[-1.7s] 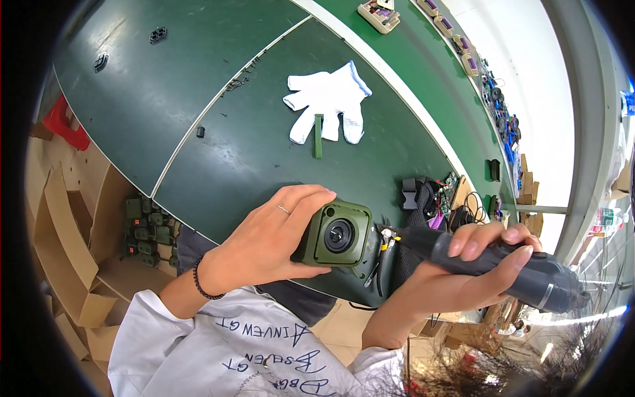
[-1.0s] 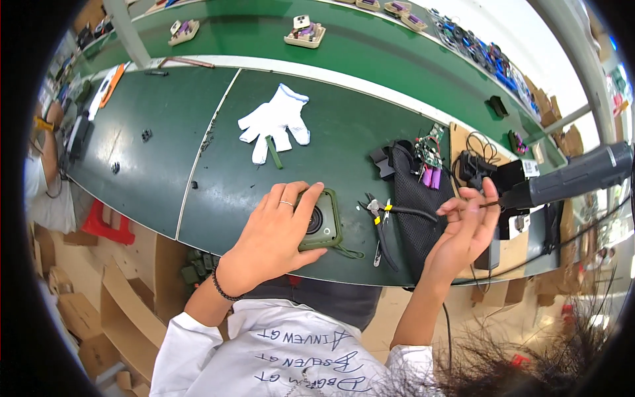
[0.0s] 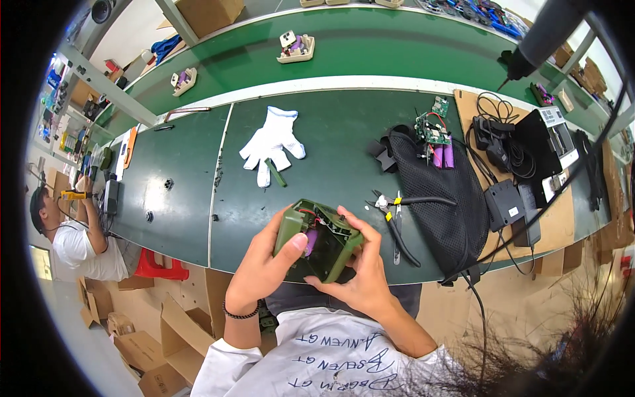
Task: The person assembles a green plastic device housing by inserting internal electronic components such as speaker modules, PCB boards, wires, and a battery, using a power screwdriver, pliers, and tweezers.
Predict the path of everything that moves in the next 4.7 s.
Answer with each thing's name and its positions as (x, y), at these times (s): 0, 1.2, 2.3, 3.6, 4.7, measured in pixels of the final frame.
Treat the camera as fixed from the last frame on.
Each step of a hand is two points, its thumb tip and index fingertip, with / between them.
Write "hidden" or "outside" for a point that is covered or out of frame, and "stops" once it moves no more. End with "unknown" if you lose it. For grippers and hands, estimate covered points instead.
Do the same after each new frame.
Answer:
green speaker housing with purple battery: (300, 233) (291, 249) (308, 256) stops
green ribbed back cover: (338, 244) (356, 211) (329, 159) stops
metal tweezers: (398, 236) (398, 236) (398, 236) (409, 262) (406, 245)
green button panel: hidden (288, 222) (305, 228) (311, 227) (312, 232)
small circuit board with LEDs: hidden (289, 230) (306, 236) (311, 236) (311, 241)
left hand: (303, 237)/(302, 211) (264, 243)/(264, 214) (326, 290)/(279, 228) (327, 288)/(284, 225) (300, 259)/(290, 228)
right hand: (308, 280)/(348, 217) (374, 203)/(382, 169) (422, 236)/(411, 219) (440, 258)/(430, 245) (426, 258)/(424, 249)

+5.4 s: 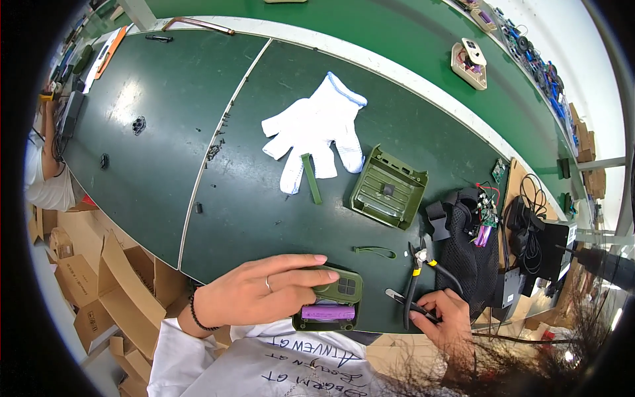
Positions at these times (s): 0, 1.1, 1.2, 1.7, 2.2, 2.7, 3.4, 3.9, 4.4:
metal tweezers: (411, 305) (408, 302) (408, 302) (412, 294) (413, 290) (426, 290) (422, 309) (396, 320) (399, 325)
green button panel: (335, 283) (332, 272) (332, 272) (332, 270) (336, 272) stops
left hand: (302, 301)/(316, 291) (329, 299)/(346, 279) (329, 296)/(345, 279) (330, 291)/(347, 278) (333, 289)/(347, 275) (337, 288)/(348, 273) (334, 290)/(347, 275) (335, 294)/(348, 280) (333, 296)/(347, 281)
right hand: (410, 316)/(422, 305) (408, 313)/(420, 304) (408, 312)/(420, 303) (414, 304)/(423, 295) (419, 303)/(425, 299) (428, 300)/(435, 303) (400, 314)/(414, 296) (378, 321)/(403, 312) (367, 316)/(390, 313)

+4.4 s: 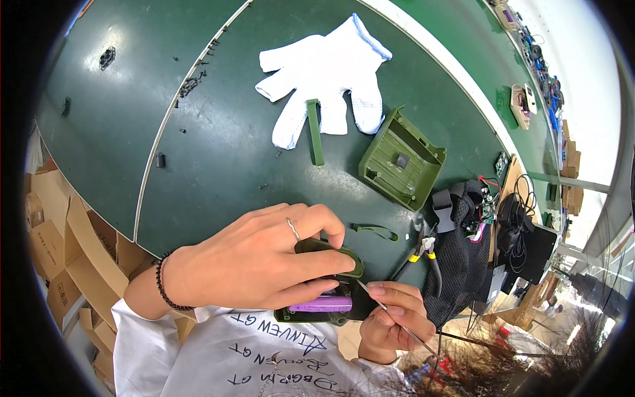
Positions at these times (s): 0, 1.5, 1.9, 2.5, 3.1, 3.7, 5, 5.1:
right hand: (359, 305)/(391, 307) (371, 318)/(398, 308) stops

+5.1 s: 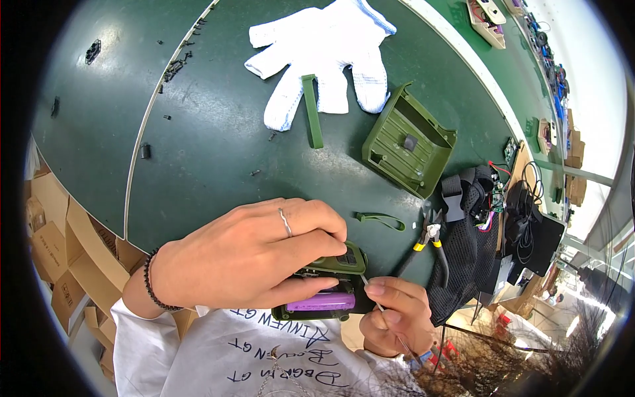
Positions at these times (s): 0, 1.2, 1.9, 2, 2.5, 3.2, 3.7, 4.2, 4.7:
green speaker housing with purple battery: (319, 299) (318, 299) (321, 292) (319, 288) (318, 289) (326, 271) (422, 266) (358, 266) (328, 254)
metal tweezers: (390, 318) (395, 318) (435, 319) (443, 295) (431, 286) stops
green button panel: (333, 262) (334, 261) (331, 252) (330, 247) (330, 230) (320, 200) (442, 216) (361, 209) (340, 213)
small circuit board with LEDs: hidden hidden (325, 264) (326, 260) (328, 248) (320, 215) (435, 228) (358, 223) (337, 228)
left hand: (322, 288)/(338, 253) (322, 288)/(337, 253) (322, 280)/(338, 246) (322, 274)/(336, 240) (313, 239)/(329, 199) (241, 248)/(249, 227) (330, 299)/(349, 258) (229, 179)/(213, 109) (320, 228)/(331, 198)
right hand: (355, 307)/(388, 308) (385, 312)/(402, 312) (421, 323)/(446, 314) (432, 298)/(439, 298) (387, 293)/(408, 279) (328, 291)/(330, 290) (395, 282)/(408, 292) (353, 288)/(359, 292) (325, 278)/(341, 275)

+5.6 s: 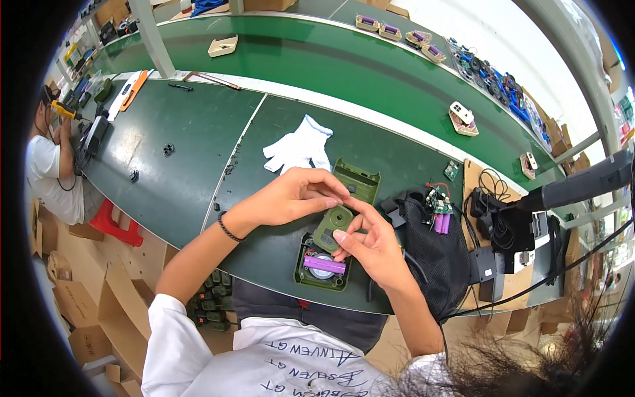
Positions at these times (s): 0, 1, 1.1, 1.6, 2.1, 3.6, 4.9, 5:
green button panel: (333, 227) (345, 220) (343, 218) (340, 216) (339, 231) (347, 230) (348, 225) (349, 225)
left hand: (332, 203)/(345, 194) (326, 234)/(337, 226) (325, 229)/(335, 221) (324, 223)/(332, 215) (329, 235)/(338, 223) (325, 238)/(342, 225) (325, 231)/(341, 218) (325, 231)/(341, 218)
right hand: (336, 235)/(341, 201) (359, 225)/(352, 209) (362, 224)/(351, 208) (352, 231)/(348, 209) (335, 240)/(348, 227) (342, 244)/(357, 228) (369, 231)/(376, 222) (369, 232)/(376, 222)

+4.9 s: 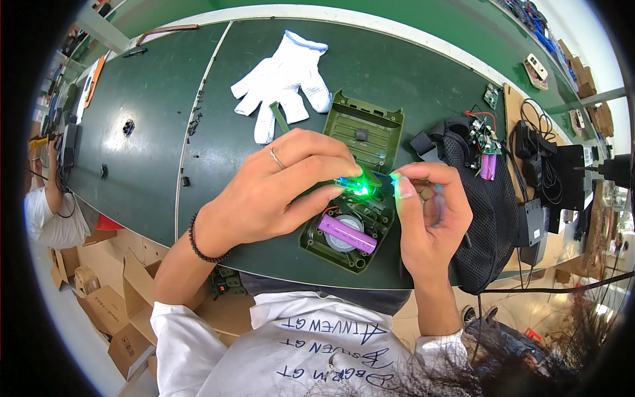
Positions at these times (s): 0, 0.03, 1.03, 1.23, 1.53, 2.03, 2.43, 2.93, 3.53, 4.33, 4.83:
small circuit board with LEDs: (355, 187) (355, 187) (357, 188) (356, 188) (357, 187) (354, 188) (353, 187) (358, 195) (357, 192) (347, 197) (352, 201)
left hand: (330, 190)/(352, 171) (330, 190)/(352, 171) (330, 191)/(354, 172) (330, 191)/(354, 172) (330, 191)/(354, 172) (328, 191)/(352, 172) (327, 191)/(351, 172) (328, 198)/(352, 180) (335, 197)/(358, 180) (327, 198)/(350, 185) (333, 199)/(354, 187)
right hand: (396, 185)/(405, 171) (395, 186)/(404, 171) (394, 186)/(401, 173) (393, 186)/(400, 174) (393, 185)/(400, 174) (393, 185)/(401, 172) (383, 196)/(388, 186) (391, 203)/(402, 196) (414, 179)/(424, 174) (387, 194)/(398, 187) (383, 195)/(392, 190)

